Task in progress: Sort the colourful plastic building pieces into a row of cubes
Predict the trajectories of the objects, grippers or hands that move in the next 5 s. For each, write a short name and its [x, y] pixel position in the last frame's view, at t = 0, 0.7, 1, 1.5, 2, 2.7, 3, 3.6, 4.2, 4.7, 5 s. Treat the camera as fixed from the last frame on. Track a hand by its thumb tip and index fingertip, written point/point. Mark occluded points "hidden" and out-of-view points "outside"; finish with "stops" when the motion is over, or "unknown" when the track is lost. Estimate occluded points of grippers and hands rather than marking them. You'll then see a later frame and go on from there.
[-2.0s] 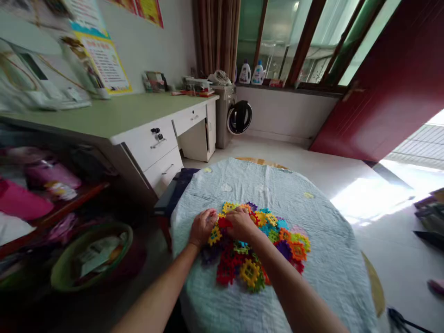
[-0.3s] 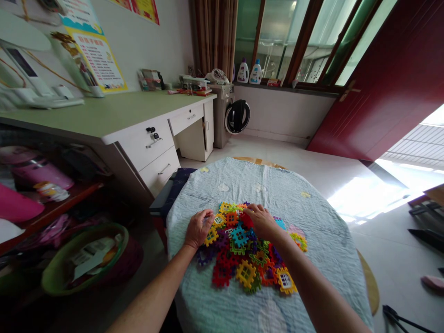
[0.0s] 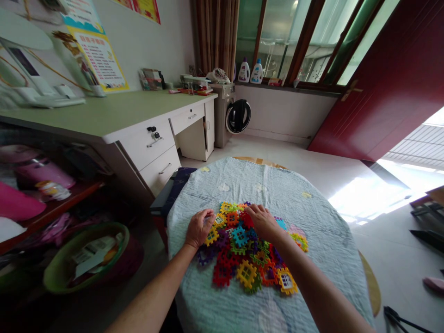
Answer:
red plastic building piece: [247, 220] [246, 216] [248, 218] [298, 212] [299, 215] [305, 212] [311, 214] stops
right hand: [256, 221]/[243, 214] [253, 220]/[241, 213] [253, 222]/[244, 213] [299, 220]/[297, 209] [299, 221]/[294, 209] [304, 219]/[303, 211] [313, 223]/[308, 210] [304, 213]/[310, 212] [306, 212]/[312, 207] [306, 212]/[310, 206] [305, 212]/[316, 206]

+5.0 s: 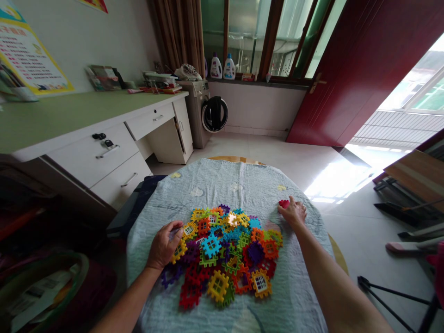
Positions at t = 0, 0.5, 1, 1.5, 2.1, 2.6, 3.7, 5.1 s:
yellow plastic building piece: [234, 219] [234, 219] [234, 219] [234, 219] [234, 219] [234, 220] [235, 226] [253, 211]
right hand: [280, 206]/[290, 198] [282, 205]/[291, 200] [284, 212]/[296, 208] [283, 223]/[284, 221] [242, 223]/[244, 213] [233, 225]/[233, 210] [243, 228]/[246, 217] [253, 218]/[250, 203]

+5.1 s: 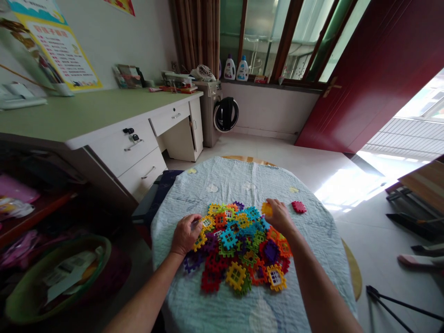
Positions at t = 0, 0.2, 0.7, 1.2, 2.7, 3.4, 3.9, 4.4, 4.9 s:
yellow plastic building piece: [267, 210] [280, 208] [279, 213] [285, 203] stops
right hand: [267, 216]/[264, 202] [281, 215]/[278, 204] [280, 218]/[278, 208] [287, 211]/[282, 199] [291, 208]/[286, 194] [300, 213]/[294, 204] [290, 210]/[284, 196] [286, 212]/[282, 203] [267, 219]/[265, 210]

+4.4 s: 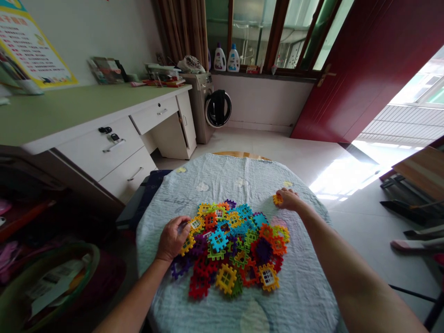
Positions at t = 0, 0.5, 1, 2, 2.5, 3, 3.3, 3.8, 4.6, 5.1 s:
light blue plastic building piece: [260, 221] [260, 221] [262, 224] [271, 219] [275, 216] [275, 216] [275, 216] [275, 216] [273, 215] [272, 214]
right hand: [280, 207]/[276, 198] [259, 216]/[258, 207] [264, 222]/[264, 217] [258, 214]/[258, 210] [249, 210]/[249, 204] [249, 210]/[249, 207] [248, 211]/[250, 201] [247, 211]/[250, 203] [272, 220]/[276, 210] [270, 218]/[275, 213]

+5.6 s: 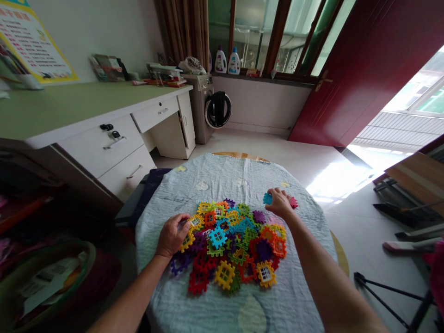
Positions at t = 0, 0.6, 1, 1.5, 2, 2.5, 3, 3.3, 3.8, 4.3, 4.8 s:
right hand: [267, 206]/[267, 195] [271, 196]/[268, 186] [264, 206]/[260, 196] [266, 200]/[264, 188] [267, 199]/[264, 191] [262, 219]/[259, 214] [271, 224]/[270, 219] [282, 228]/[280, 225] [280, 228]/[279, 227] [279, 228]/[278, 228] [283, 227]/[278, 224]

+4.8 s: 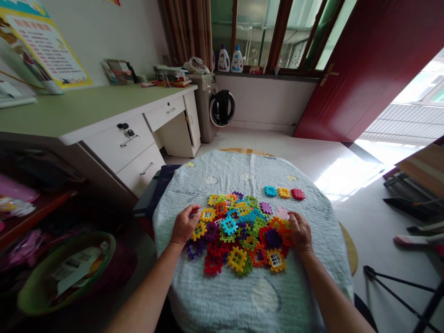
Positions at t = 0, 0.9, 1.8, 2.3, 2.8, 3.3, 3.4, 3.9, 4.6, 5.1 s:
light blue lattice building piece: [230, 226] [230, 226] [230, 226] [228, 233] hidden hidden hidden [226, 219] [232, 237] [232, 237]
left hand: [200, 212]/[201, 209] [239, 198]/[241, 195] [227, 206]/[230, 201] [234, 230]/[231, 215] [230, 227]/[229, 212] [234, 220]/[234, 215] [234, 218]/[235, 215] [230, 206]/[230, 204] [231, 212]/[232, 209] [230, 221]/[231, 213]
right hand: [291, 216]/[286, 215] [286, 218]/[281, 217] [279, 217]/[277, 218] [278, 220]/[277, 220] stops

